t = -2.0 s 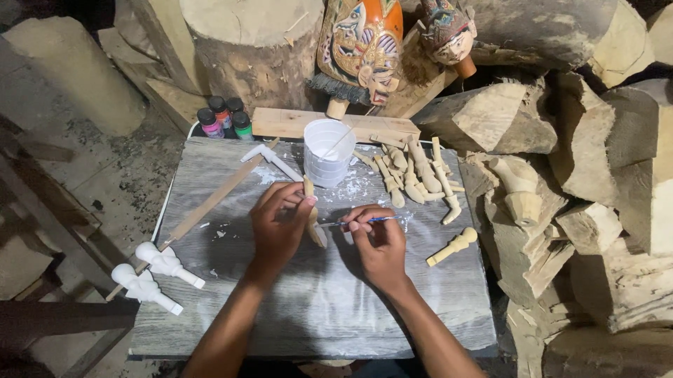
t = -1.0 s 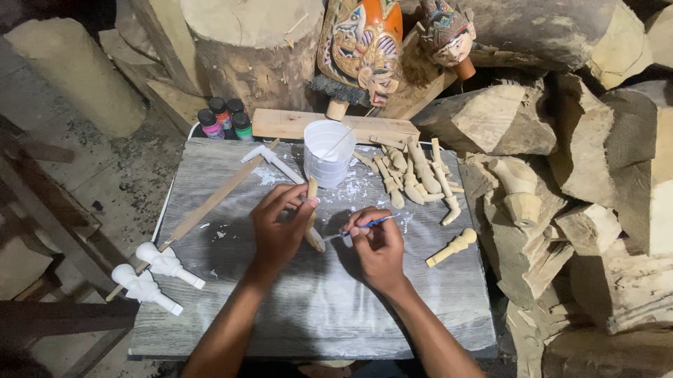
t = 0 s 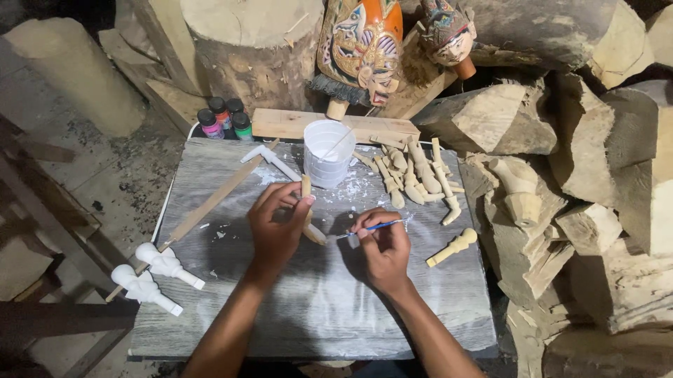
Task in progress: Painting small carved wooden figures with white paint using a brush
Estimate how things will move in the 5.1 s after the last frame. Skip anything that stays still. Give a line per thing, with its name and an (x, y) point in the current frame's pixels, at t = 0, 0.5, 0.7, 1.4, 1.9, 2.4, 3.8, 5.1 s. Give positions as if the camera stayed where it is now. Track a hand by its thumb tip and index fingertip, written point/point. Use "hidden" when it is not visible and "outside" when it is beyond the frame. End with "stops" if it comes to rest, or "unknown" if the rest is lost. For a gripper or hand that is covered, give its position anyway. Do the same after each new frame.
thin blue paintbrush: (368, 229) (359, 228) (355, 227) (360, 232) stops
right hand: (360, 227)/(368, 226) (352, 227)/(357, 227) stops

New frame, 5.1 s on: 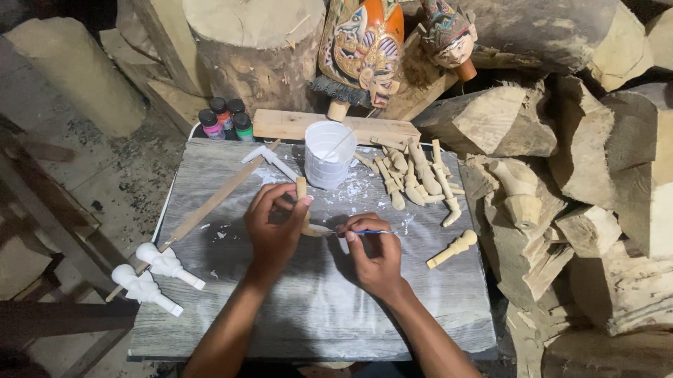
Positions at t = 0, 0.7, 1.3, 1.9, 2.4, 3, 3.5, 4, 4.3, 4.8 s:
right hand: (350, 231)/(354, 229) (347, 232)/(350, 232) (343, 244)/(342, 246) (347, 240)/(346, 244) (352, 235)/(354, 237) (347, 233)/(350, 234) (352, 232)/(356, 233) stops

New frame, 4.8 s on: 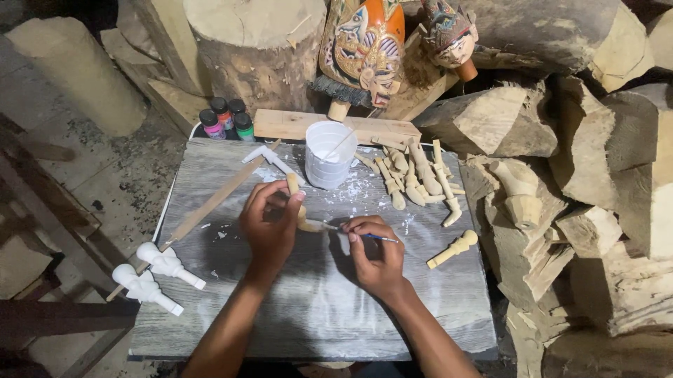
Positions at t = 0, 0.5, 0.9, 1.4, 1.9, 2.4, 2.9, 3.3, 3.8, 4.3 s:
thin blue paintbrush: (360, 234) (363, 229) (380, 212) (350, 140) (327, 137) (325, 138) (343, 131) (384, 140) (388, 152) (380, 167)
right hand: (351, 232)/(356, 231) (356, 227)/(360, 227) (379, 209)/(380, 205) (346, 139)/(349, 131) (327, 138)/(326, 133) (325, 145)/(323, 141) (347, 128)/(348, 121) (373, 140)/(390, 134) (382, 151)/(400, 146) (380, 165)/(394, 160)

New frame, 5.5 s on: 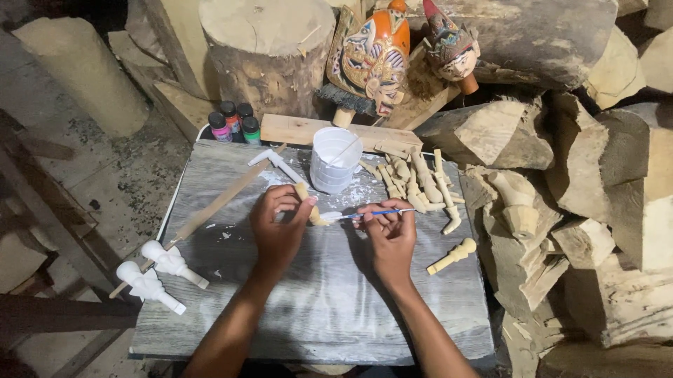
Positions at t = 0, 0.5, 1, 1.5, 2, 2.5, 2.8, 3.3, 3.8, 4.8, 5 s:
right hand: (370, 215)/(387, 204) (372, 215)/(390, 205) (367, 218)/(387, 208) (376, 216)/(394, 208) (371, 218)/(389, 211) (375, 220)/(394, 213) (369, 220)/(386, 213) (380, 215)/(398, 210) (381, 216)/(400, 212) (378, 218)/(396, 214) (384, 218)/(402, 215)

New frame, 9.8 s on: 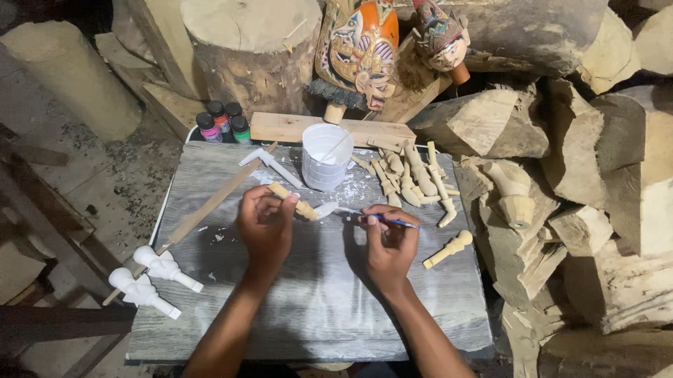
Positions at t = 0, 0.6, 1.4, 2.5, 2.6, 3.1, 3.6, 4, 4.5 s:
thin blue paintbrush: (379, 217) (377, 216) (377, 217) (369, 220) (366, 224) (369, 219) (367, 219) (359, 227) (369, 220)
left hand: (292, 196)/(275, 190) (293, 197)/(275, 190) (304, 204)/(285, 198) stops
right hand: (374, 217)/(389, 218) (374, 216)/(386, 218) (375, 215)/(389, 214) (365, 219)/(376, 221) (357, 221)/(369, 223) (363, 218)/(375, 220) (363, 219)/(373, 219) (351, 226)/(364, 224) (366, 219)/(377, 219)

